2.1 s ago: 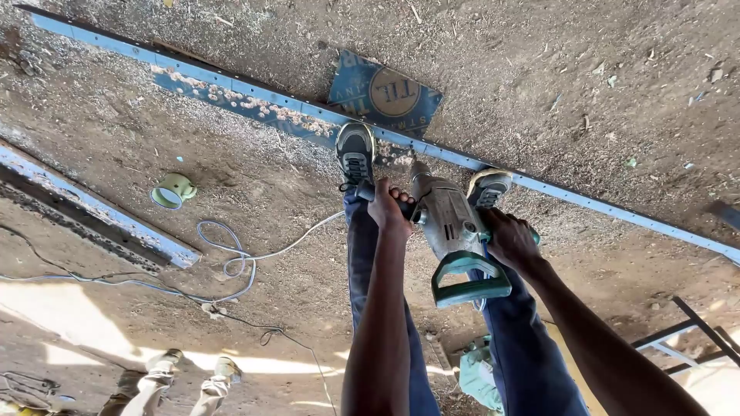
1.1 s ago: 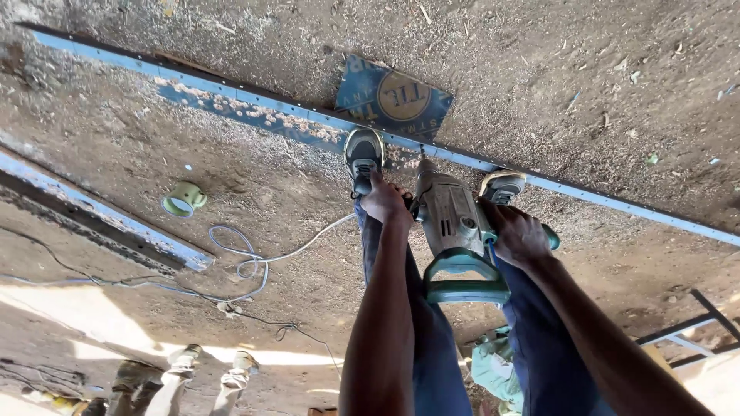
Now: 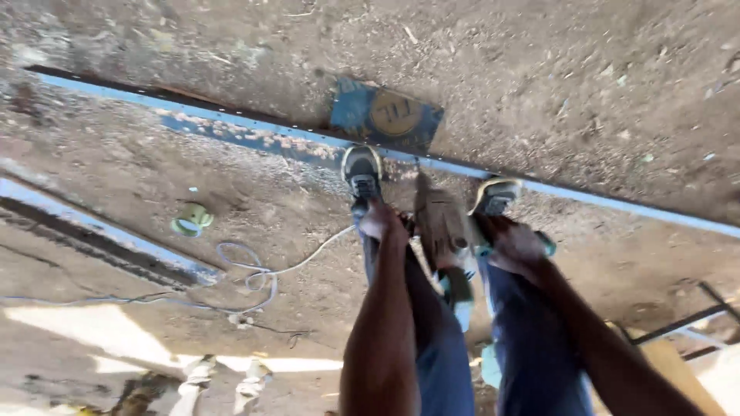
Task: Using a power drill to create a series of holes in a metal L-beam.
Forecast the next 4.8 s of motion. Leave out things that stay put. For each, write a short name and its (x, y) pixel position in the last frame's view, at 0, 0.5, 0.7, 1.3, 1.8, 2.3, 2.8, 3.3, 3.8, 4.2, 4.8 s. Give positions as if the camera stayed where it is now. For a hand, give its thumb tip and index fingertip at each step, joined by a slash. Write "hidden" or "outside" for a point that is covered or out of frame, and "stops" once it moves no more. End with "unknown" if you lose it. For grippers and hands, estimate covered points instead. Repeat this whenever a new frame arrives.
left hand: (364, 205)/(371, 212) (371, 198)/(371, 205) (375, 197)/(378, 207) (372, 202)/(373, 213) (372, 197)/(367, 203) (367, 201)/(373, 207) (369, 200)/(376, 206) (370, 200)/(378, 206) (376, 198)/(385, 204) (374, 192)/(375, 201) (391, 187)/(384, 199)
right hand: (496, 253)/(479, 216) (491, 256)/(472, 212) (498, 261)/(481, 218) (481, 253)/(465, 209) (487, 255)/(473, 218) (479, 251)/(473, 213) (491, 253)/(474, 212) (493, 248)/(473, 209) (497, 250)/(477, 211) stops

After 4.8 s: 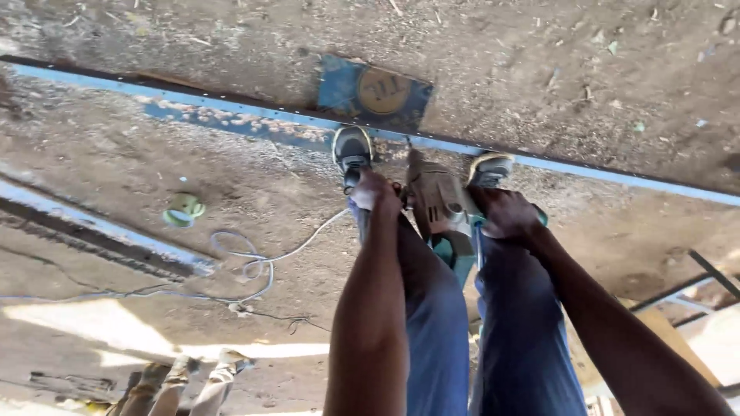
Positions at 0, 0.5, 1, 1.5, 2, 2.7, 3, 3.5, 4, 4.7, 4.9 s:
grey power drill with green handles: (439, 202) (441, 201) (430, 192) (444, 232) (432, 225) (410, 206) (405, 202) (403, 200) (404, 198) (406, 193) (413, 194)
left hand: (380, 168)/(374, 180) (391, 169)/(376, 180) (381, 186)/(379, 187) (373, 188)/(380, 199) (353, 188)/(361, 198) (345, 159)/(350, 168) (337, 165)/(339, 171) (339, 167)/(340, 172) (337, 168)/(340, 173) (336, 165)/(340, 172) (336, 171)/(339, 176)
right hand: (485, 225)/(471, 189) (487, 226)/(469, 185) (485, 199)/(475, 183) (493, 257)/(468, 215) (478, 239)/(454, 207) (447, 223)/(431, 193) (451, 221)/(433, 189) (457, 223)/(439, 190) (456, 221)/(437, 183) (455, 222)/(444, 188) (461, 222)/(446, 182)

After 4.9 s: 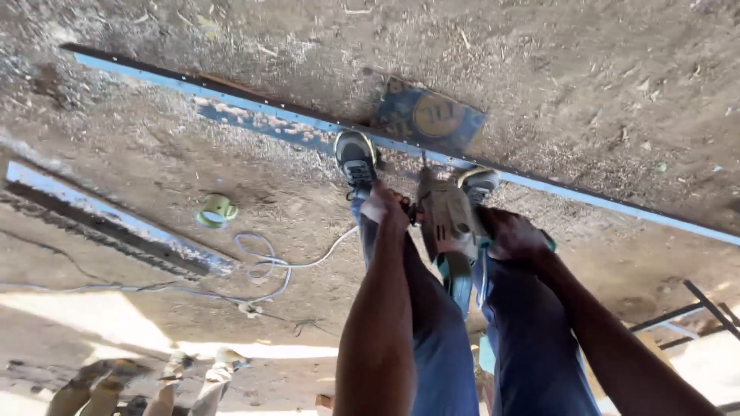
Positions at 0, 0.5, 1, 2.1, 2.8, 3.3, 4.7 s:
grey power drill with green handles: (446, 221) (436, 222) (443, 221) (439, 224) (431, 228) (430, 226) (423, 233)
left hand: (371, 195)/(372, 200) (374, 183)/(370, 191) (368, 185)/(366, 187) (367, 179)/(368, 187) (365, 190)/(367, 194) (362, 190)/(363, 198) (359, 190)/(357, 194)
right hand: (493, 249)/(478, 211) (479, 242)/(463, 207) (487, 250)/(475, 210) (465, 260)/(465, 206) (466, 254)/(463, 217) (469, 250)/(465, 210) (451, 250)/(445, 218)

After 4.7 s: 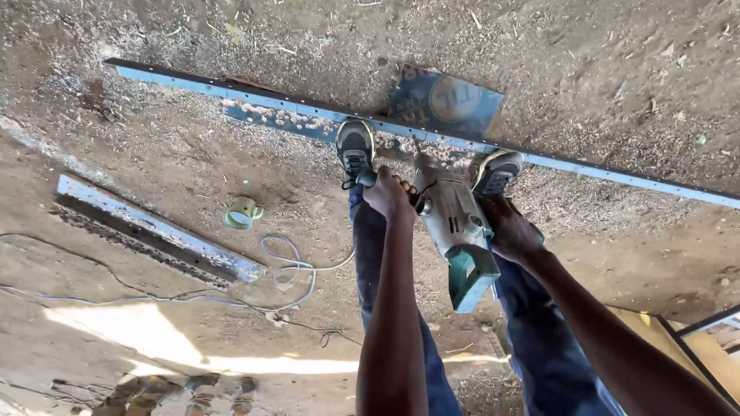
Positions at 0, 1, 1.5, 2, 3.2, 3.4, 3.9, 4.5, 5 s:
grey power drill with green handles: (452, 216) (436, 213) (442, 208) (436, 211) (433, 209) (431, 207) (444, 207) (434, 211) (428, 221)
left hand: (387, 173)/(384, 177) (373, 175)/(372, 183) (372, 174)/(367, 185) (372, 175)/(377, 177) (371, 172)/(370, 179) (364, 172)/(370, 182) (367, 177)/(375, 185) (353, 161)/(370, 182) (351, 184)/(352, 191)
right hand: (482, 235)/(474, 203) (490, 231)/(469, 192) (486, 227)/(471, 190) (483, 226)/(466, 187) (481, 228)/(466, 187) (480, 224)/(465, 186) (486, 225)/(478, 182) (487, 240)/(475, 202) (486, 240)/(461, 206)

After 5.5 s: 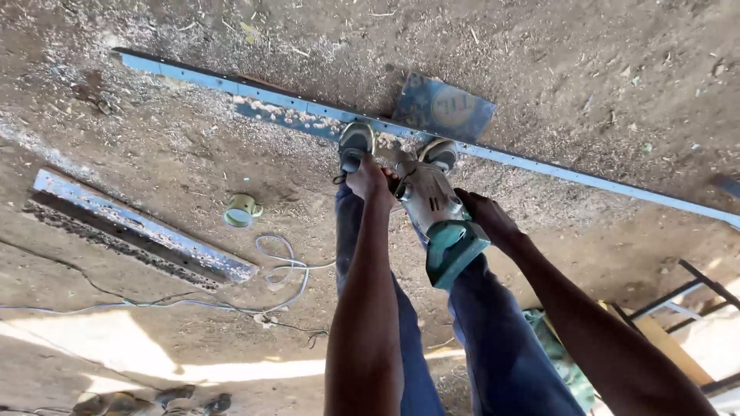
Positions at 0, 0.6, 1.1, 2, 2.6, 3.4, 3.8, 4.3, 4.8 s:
grey power drill with green handles: (434, 205) (419, 194) (424, 192) (411, 197) (415, 186) stops
left hand: (372, 157)/(379, 163) (359, 142)/(366, 147) (359, 139)/(364, 146) (356, 179)/(358, 180) (342, 163)/(349, 167) (348, 173)/(357, 172) (347, 167)/(356, 169) (345, 165)/(352, 166) (345, 159)/(352, 163)
right hand: (466, 220)/(453, 190) (445, 220)/(440, 183) (448, 216)/(447, 181) (455, 212)/(444, 182) (460, 206)/(446, 172) (450, 207)/(439, 172) (447, 211)/(441, 169) (440, 208)/(441, 172) (447, 210)/(443, 171)

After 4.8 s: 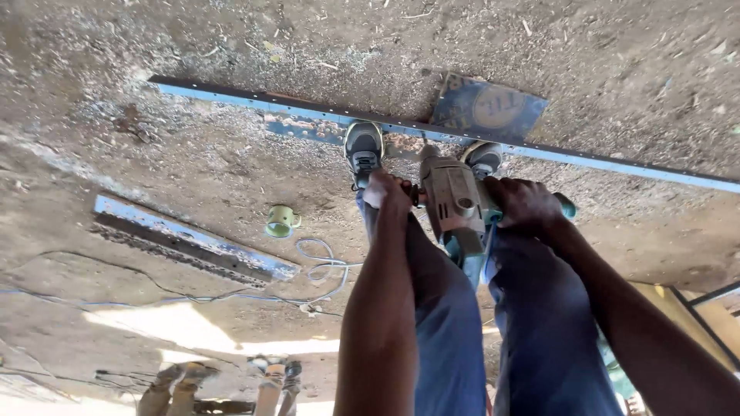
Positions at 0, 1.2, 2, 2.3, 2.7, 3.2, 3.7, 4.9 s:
grey power drill with green handles: (453, 201) (459, 199) (456, 204) (446, 200) (458, 230) (453, 230) (428, 207) (430, 187)
left hand: (379, 176)/(387, 180) (409, 188)/(405, 187) (403, 187)/(396, 187) (391, 164)/(399, 172) (389, 197)/(384, 202) (373, 206)/(369, 210) (359, 173)/(359, 175) (391, 205)/(376, 197)
right hand: (492, 228)/(486, 183) (493, 228)/(490, 178) (500, 222)/(482, 182) (494, 195)/(491, 185) (505, 255)/(492, 208) (501, 239)/(481, 212) (470, 214)/(453, 189) (465, 182)/(453, 159)

